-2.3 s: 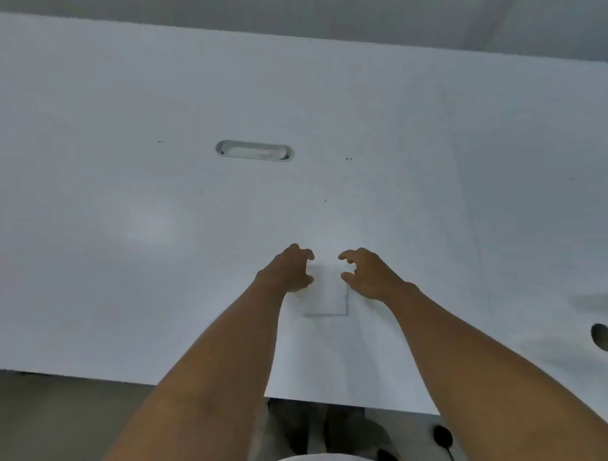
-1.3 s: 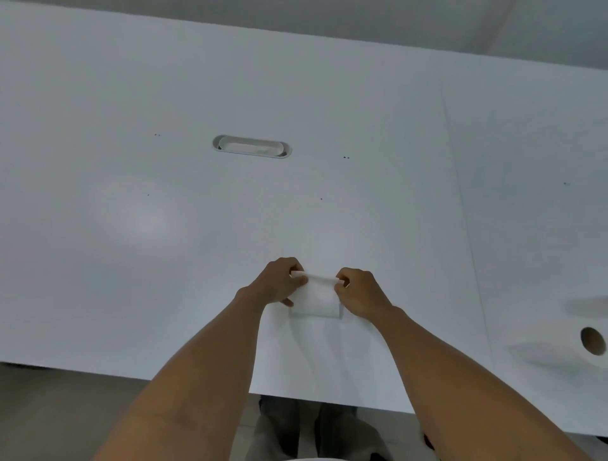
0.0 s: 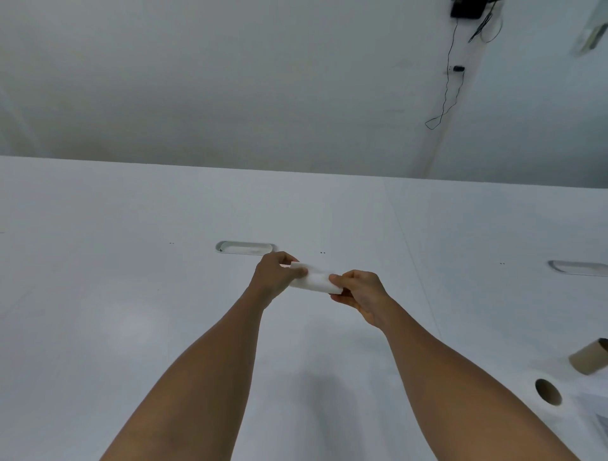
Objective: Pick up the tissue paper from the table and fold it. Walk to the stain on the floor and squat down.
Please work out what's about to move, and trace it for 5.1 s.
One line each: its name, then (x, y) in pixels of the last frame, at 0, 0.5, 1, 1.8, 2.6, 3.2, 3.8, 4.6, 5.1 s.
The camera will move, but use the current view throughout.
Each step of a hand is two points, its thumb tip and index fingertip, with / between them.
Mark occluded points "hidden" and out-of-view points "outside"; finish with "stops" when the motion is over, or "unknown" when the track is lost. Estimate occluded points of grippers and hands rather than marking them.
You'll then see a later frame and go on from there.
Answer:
white tissue paper: (316, 279) (311, 292) (282, 287) (239, 296) outside outside outside outside outside
left hand: (304, 270)/(299, 270) (303, 279)/(295, 274) (271, 284)/(271, 267) (220, 307)/(226, 284) outside unknown
right hand: (331, 279)/(338, 284) (322, 295)/(323, 290) (298, 298)/(298, 275) (256, 300)/(253, 285) outside outside outside outside outside

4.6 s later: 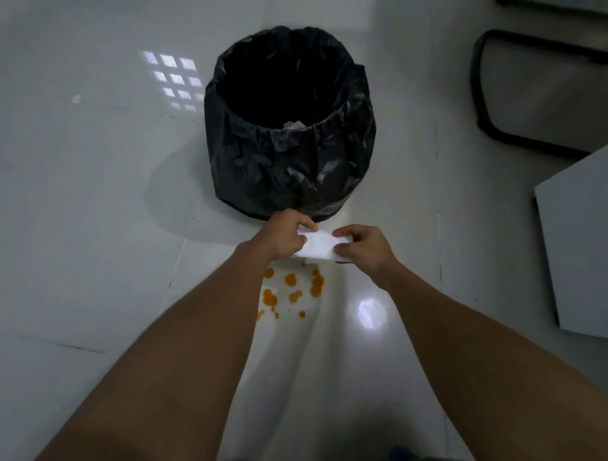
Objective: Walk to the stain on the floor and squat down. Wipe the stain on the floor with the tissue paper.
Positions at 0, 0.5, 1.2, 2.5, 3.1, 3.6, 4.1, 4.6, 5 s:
white tissue paper: (321, 245) (318, 252) (322, 256) (324, 261) (324, 278) (308, 268) (302, 270) (316, 292) (288, 269)
left hand: (303, 238)/(315, 230) (300, 233)/(313, 227) (302, 261)/(318, 242) (237, 331)/(209, 271) stops
right hand: (338, 250)/(334, 238) (333, 253)/(335, 245) (318, 275)/(323, 249) (304, 282)/(318, 249) (301, 300)/(319, 265) (283, 294)/(303, 254) (276, 297)/(297, 256) (286, 312)/(315, 276) (263, 293)/(280, 255)

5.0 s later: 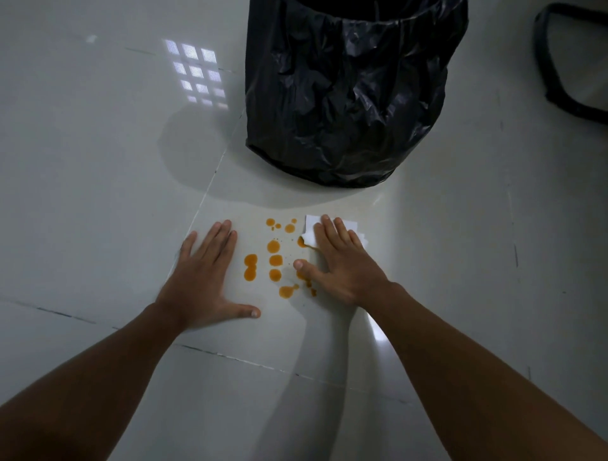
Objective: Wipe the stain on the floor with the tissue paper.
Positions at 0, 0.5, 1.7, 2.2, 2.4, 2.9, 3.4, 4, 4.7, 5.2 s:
white tissue paper: (332, 235) (356, 261) (357, 280) (354, 286) (353, 283) (341, 288) (326, 286) (324, 284) (309, 284) (304, 282)
right hand: (299, 262)/(319, 219) (313, 282)/(349, 244) (305, 302)/(355, 267) (342, 335)/(344, 275) (324, 340)/(345, 273) (317, 306)/(350, 260) (290, 310)/(331, 264) (313, 348)/(307, 299) (289, 338)/(289, 287) (266, 340)/(277, 280)

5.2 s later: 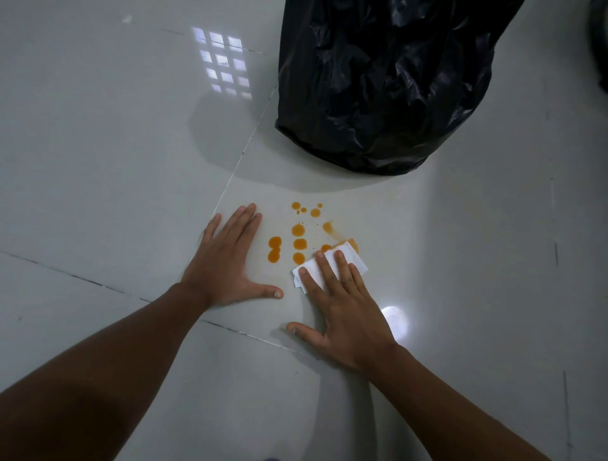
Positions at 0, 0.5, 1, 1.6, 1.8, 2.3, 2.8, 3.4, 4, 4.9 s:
white tissue paper: (330, 267) (328, 264) (327, 250) (327, 241) (325, 237) (319, 226) (319, 214) (314, 210) (302, 231) (303, 260)
left hand: (283, 291)/(256, 213) (283, 291)/(257, 212) (281, 292)/(248, 215) (282, 290)/(249, 217) (281, 290)/(250, 218) (282, 289)/(249, 217) (280, 284)/(249, 215) (277, 279)/(249, 216) (277, 282)/(248, 217) (271, 291)/(247, 218)
right hand: (290, 322)/(302, 264) (290, 312)/(308, 260) (290, 295)/(309, 245) (299, 275)/(308, 238) (302, 266)/(305, 238) (286, 255)/(323, 218) (294, 227)/(318, 196) (282, 223)/(308, 187) (274, 255)/(285, 213) (293, 280)/(301, 235)

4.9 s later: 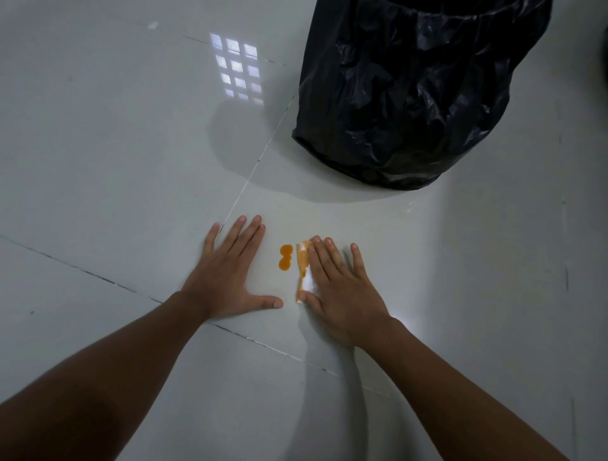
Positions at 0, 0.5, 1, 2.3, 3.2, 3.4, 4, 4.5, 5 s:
white tissue paper: (313, 270) (293, 253) (287, 245) (291, 240) (289, 228) (308, 223) (342, 257) (362, 260) (348, 245)
right hand: (303, 290)/(313, 245) (274, 267)/(302, 228) (271, 254)/(302, 216) (280, 278)/(277, 246) (271, 259)/(276, 224) (289, 252)/(298, 218) (319, 290)/(331, 253) (330, 295)/(357, 249) (323, 264)/(346, 224)

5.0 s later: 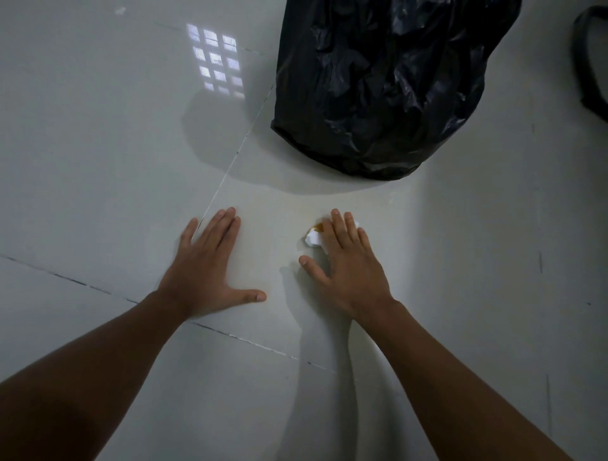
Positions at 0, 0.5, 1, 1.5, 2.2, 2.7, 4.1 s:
white tissue paper: (331, 236) (325, 236) (346, 250) (341, 244) (337, 214) (302, 251) (286, 236)
right hand: (306, 255)/(328, 215) (298, 268)/(315, 228) (323, 285)/(337, 245) (329, 250)/(352, 214) (311, 233)/(337, 200) (281, 290)/(296, 245) (271, 280)/(277, 240)

